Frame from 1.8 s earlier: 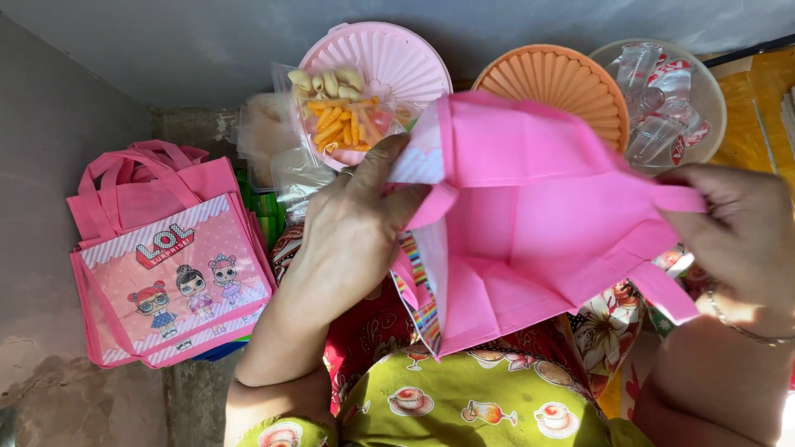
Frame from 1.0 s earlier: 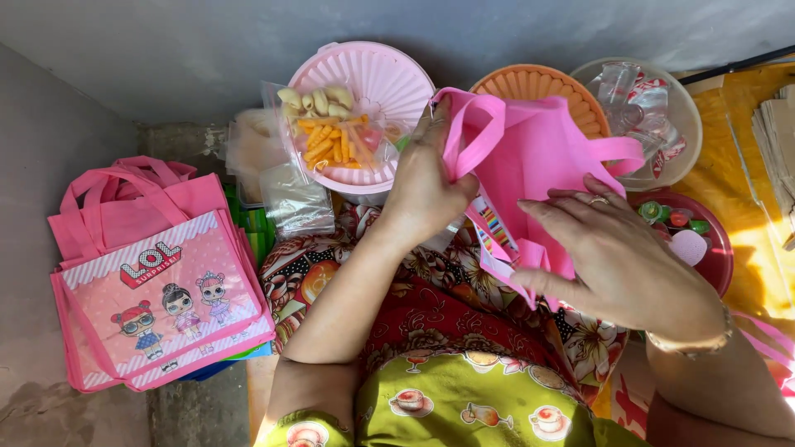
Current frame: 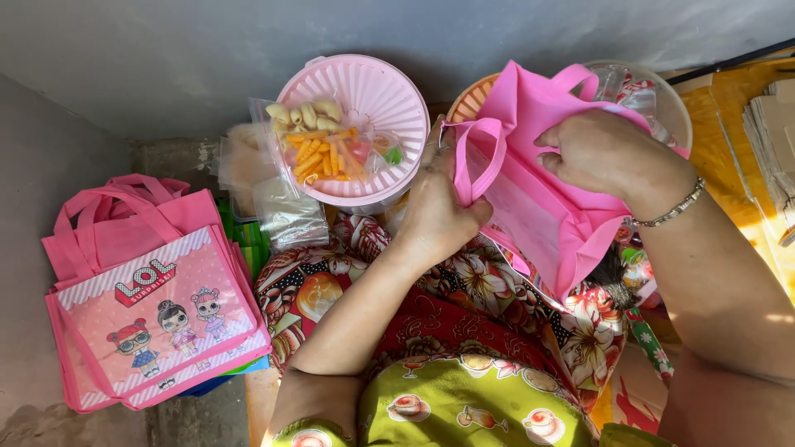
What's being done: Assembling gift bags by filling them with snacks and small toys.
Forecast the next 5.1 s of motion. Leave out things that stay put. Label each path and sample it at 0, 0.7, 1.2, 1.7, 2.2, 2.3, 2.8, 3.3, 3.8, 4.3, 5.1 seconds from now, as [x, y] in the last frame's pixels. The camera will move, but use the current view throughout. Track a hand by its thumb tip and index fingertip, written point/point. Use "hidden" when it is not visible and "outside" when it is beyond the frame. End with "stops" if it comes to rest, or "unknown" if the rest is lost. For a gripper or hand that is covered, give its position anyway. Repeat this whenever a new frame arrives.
pink LOL tote bag: [553, 186] [544, 162] [579, 148] [605, 156] [595, 161] [593, 165] [598, 169] [552, 211] [531, 235] [510, 215] [505, 193]
clear packet of jelly cups: [376, 154] [376, 154] [376, 154] [376, 154] [376, 154] [376, 154] [376, 154] [376, 154] [376, 154] [362, 141] [399, 71]
left hand: [477, 205]/[464, 133] [446, 182]/[436, 182] [515, 227]/[510, 212] [538, 206]/[540, 205] [520, 221]/[561, 206] [520, 233]/[555, 216] [527, 217]/[540, 201] [495, 224]/[501, 198] [492, 219]/[497, 219] [483, 229]/[485, 228] [490, 227]/[496, 218]
right hand: [555, 161]/[543, 148] [495, 237]/[521, 155] [545, 229]/[536, 221] [586, 266]/[574, 203] [658, 78]/[656, 81] [673, 59]/[675, 65] [641, 120]/[658, 58] [503, 301]/[505, 284] [410, 146]/[416, 138] [381, 164]/[371, 127] [424, 83]/[385, 23]

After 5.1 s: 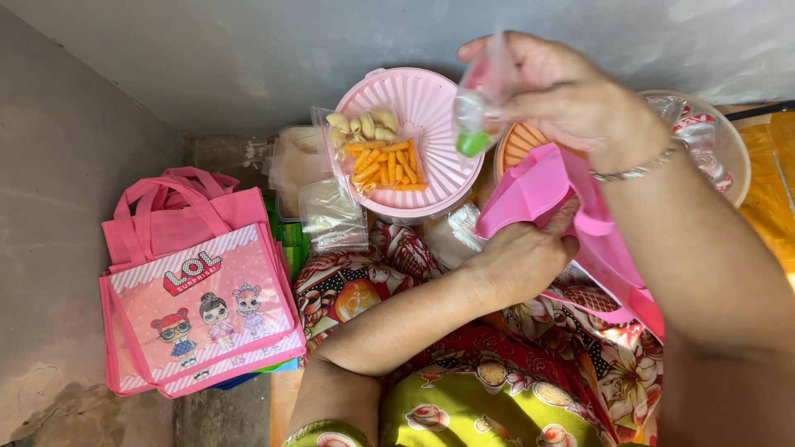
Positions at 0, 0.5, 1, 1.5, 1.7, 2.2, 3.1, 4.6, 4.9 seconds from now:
pink LOL tote bag: [565, 223] [627, 229] [647, 207] [660, 213] [679, 199] [666, 201] [632, 213] [631, 182] [626, 179]
clear packet of jelly cups: [482, 102] [674, 197] [648, 138] [643, 127] [622, 188] [585, 185] [557, 178] hidden hidden
packet of orange stick snacks: [384, 166] [384, 166] [384, 166] [384, 166] [384, 166] [384, 166] [384, 166] [367, 171] [370, 168]
left hand: [548, 256]/[553, 248] [568, 236]/[598, 217] [632, 280]/[602, 249] [576, 178]/[608, 154] [555, 180]/[592, 112] [543, 198]/[586, 120] [534, 210]/[560, 120] [471, 176]/[482, 115] [467, 183]/[478, 132]
right hand: [506, 115]/[470, 55] [691, 221]/[663, 177] [648, 158]/[654, 124] [647, 144]/[648, 117] [640, 204]/[638, 195] [588, 192]/[589, 180] [559, 187]/[558, 163] [385, 181]/[385, 163] [389, 186]/[374, 136]

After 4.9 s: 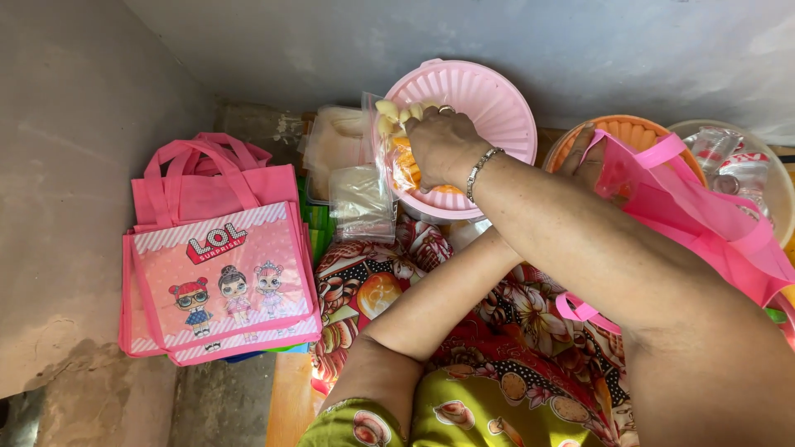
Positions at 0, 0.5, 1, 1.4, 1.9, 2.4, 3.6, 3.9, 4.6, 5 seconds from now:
pink LOL tote bag: [689, 217] [702, 208] [688, 242] [723, 235] [720, 220] [676, 223] [631, 272] [688, 248] [705, 241] [686, 246]
clear packet of jelly cups: hidden hidden [643, 207] [645, 208] [647, 209] hidden hidden [612, 206] hidden hidden
packet of orange stick snacks: [407, 164] [425, 108] [730, 252] [707, 208] [678, 196] hidden hidden [655, 244] [703, 283] [699, 279]
packet of pale tube snacks: [397, 114] [397, 114] [397, 114] [397, 114] [397, 114] [397, 114] [405, 72] [782, 143] [650, 242] [609, 210]
left hand: [514, 196]/[533, 145] [566, 212]/[589, 177] [603, 220]/[638, 136] [602, 226]/[639, 142] [618, 225]/[636, 132] [628, 210]/[638, 148] [583, 194]/[587, 130] [611, 226]/[604, 130] [609, 241]/[621, 138] [593, 243]/[597, 154]
right hand: [429, 187]/[420, 133] [435, 147]/[448, 110] [731, 279]/[728, 264] [700, 225]/[726, 195] [652, 197]/[683, 188] [700, 180]/[693, 178] [408, 93]/[395, 51] outside/[790, 117] [669, 254]/[693, 233] [606, 218]/[628, 197]

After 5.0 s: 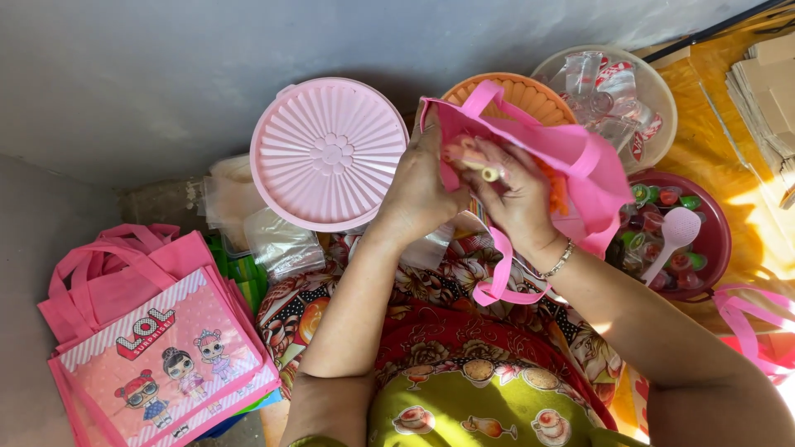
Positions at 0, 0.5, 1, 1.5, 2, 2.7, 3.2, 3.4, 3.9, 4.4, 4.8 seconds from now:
pink LOL tote bag: [534, 168] [530, 155] [533, 164] [563, 150] [570, 156] [563, 170] [542, 161] [538, 159] [535, 159] [534, 169] [525, 154]
clear packet of jelly cups: hidden hidden hidden [516, 155] [524, 148] [509, 138] [485, 135] [481, 134] [483, 136] [490, 145] [496, 150]
packet of orange stick snacks: [558, 192] [562, 183] [567, 171] [573, 159] [577, 158] [570, 149] [543, 145] [539, 143] [539, 144] [544, 154] [543, 144]
packet of pale tube snacks: [472, 159] [482, 160] [488, 167] [519, 189] [521, 196] [517, 189] [496, 185] [493, 184] [494, 184] [500, 192] [488, 186]
clear water cup with red label: hidden hidden hidden hidden hidden [650, 119] [642, 114] [641, 113] [650, 116] [729, 229] [556, 205]
left hand: [460, 195]/[433, 115] [463, 192]/[447, 119] [478, 186]/[467, 121] [485, 216]/[480, 118] [465, 142]/[486, 107] [467, 152]/[475, 85] [453, 154]/[448, 88] [450, 151]/[442, 85] [446, 161]/[445, 88] [465, 185]/[461, 91] [459, 185]/[457, 93]
right hand: [457, 170]/[463, 145] [483, 162]/[475, 153] [511, 207]/[506, 165] [599, 121]/[594, 76] [623, 131]/[618, 86] [601, 157]/[638, 134] [599, 139]/[633, 123] [600, 136]/[627, 123] [637, 114]/[667, 116] [775, 252]/outside [545, 239]/[573, 165]

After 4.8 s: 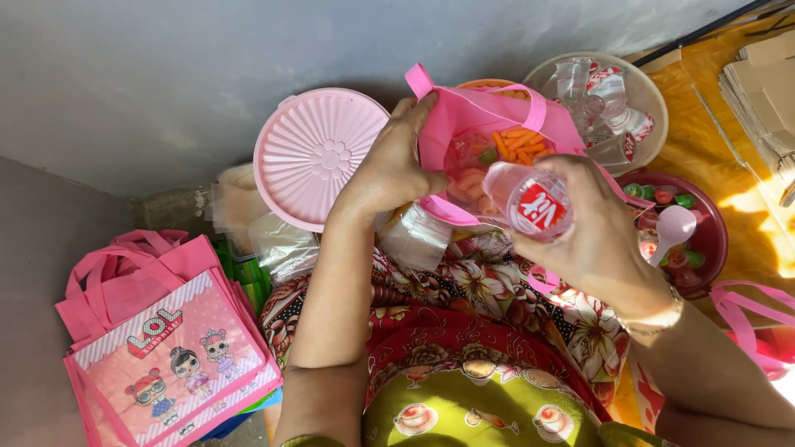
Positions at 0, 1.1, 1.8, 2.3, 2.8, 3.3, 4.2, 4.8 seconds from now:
pink LOL tote bag: [503, 155] [531, 163] [518, 160] [516, 156] [510, 156] [510, 163] [511, 155] [524, 166]
packet of orange stick snacks: [519, 145] [507, 165] [496, 154] [493, 139] [481, 139] [473, 137] [495, 144] [506, 152]
packet of pale tube snacks: [470, 186] [492, 196] [490, 193] [484, 191] [495, 188] [493, 189] [493, 191] [501, 196]
clear water cup with red label: [529, 201] [551, 150] [527, 142] hidden hidden hidden hidden hidden
left hand: [441, 186]/[437, 99] [455, 190]/[472, 108] [446, 217]/[453, 122] [449, 215]/[449, 121] [451, 215]/[452, 119] [444, 202]/[450, 115] [448, 196]/[445, 112] [482, 118]/[482, 90]
right hand: [522, 235]/[544, 163] [549, 177]/[571, 130] [524, 177]/[533, 152] [494, 169]/[506, 145] [482, 156]/[476, 136] [498, 149]/[483, 130] [528, 168]/[519, 141] [567, 211]/[562, 204]

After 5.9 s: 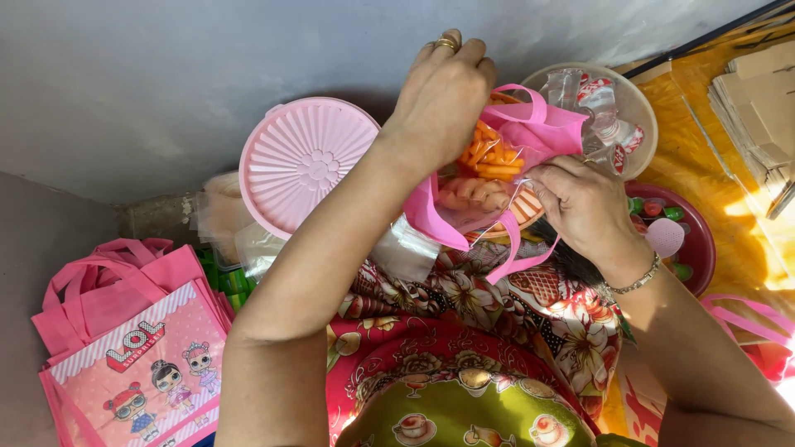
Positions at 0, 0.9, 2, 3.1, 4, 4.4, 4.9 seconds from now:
pink LOL tote bag: [503, 168] [511, 160] [504, 170] [503, 152] [480, 142] [486, 142] [488, 143]
left hand: [467, 95]/[479, 78] [498, 141]/[507, 144] [493, 128]/[501, 125] [464, 116]/[474, 115] [404, 146]/[398, 119] [404, 143]/[406, 127] [402, 135]/[408, 122]
right hand: [537, 182]/[532, 175] [534, 147]/[539, 141] [534, 134]/[539, 138] [558, 176]/[585, 127] [561, 166]/[558, 129] [605, 124]/[609, 101] [568, 164]/[564, 133]

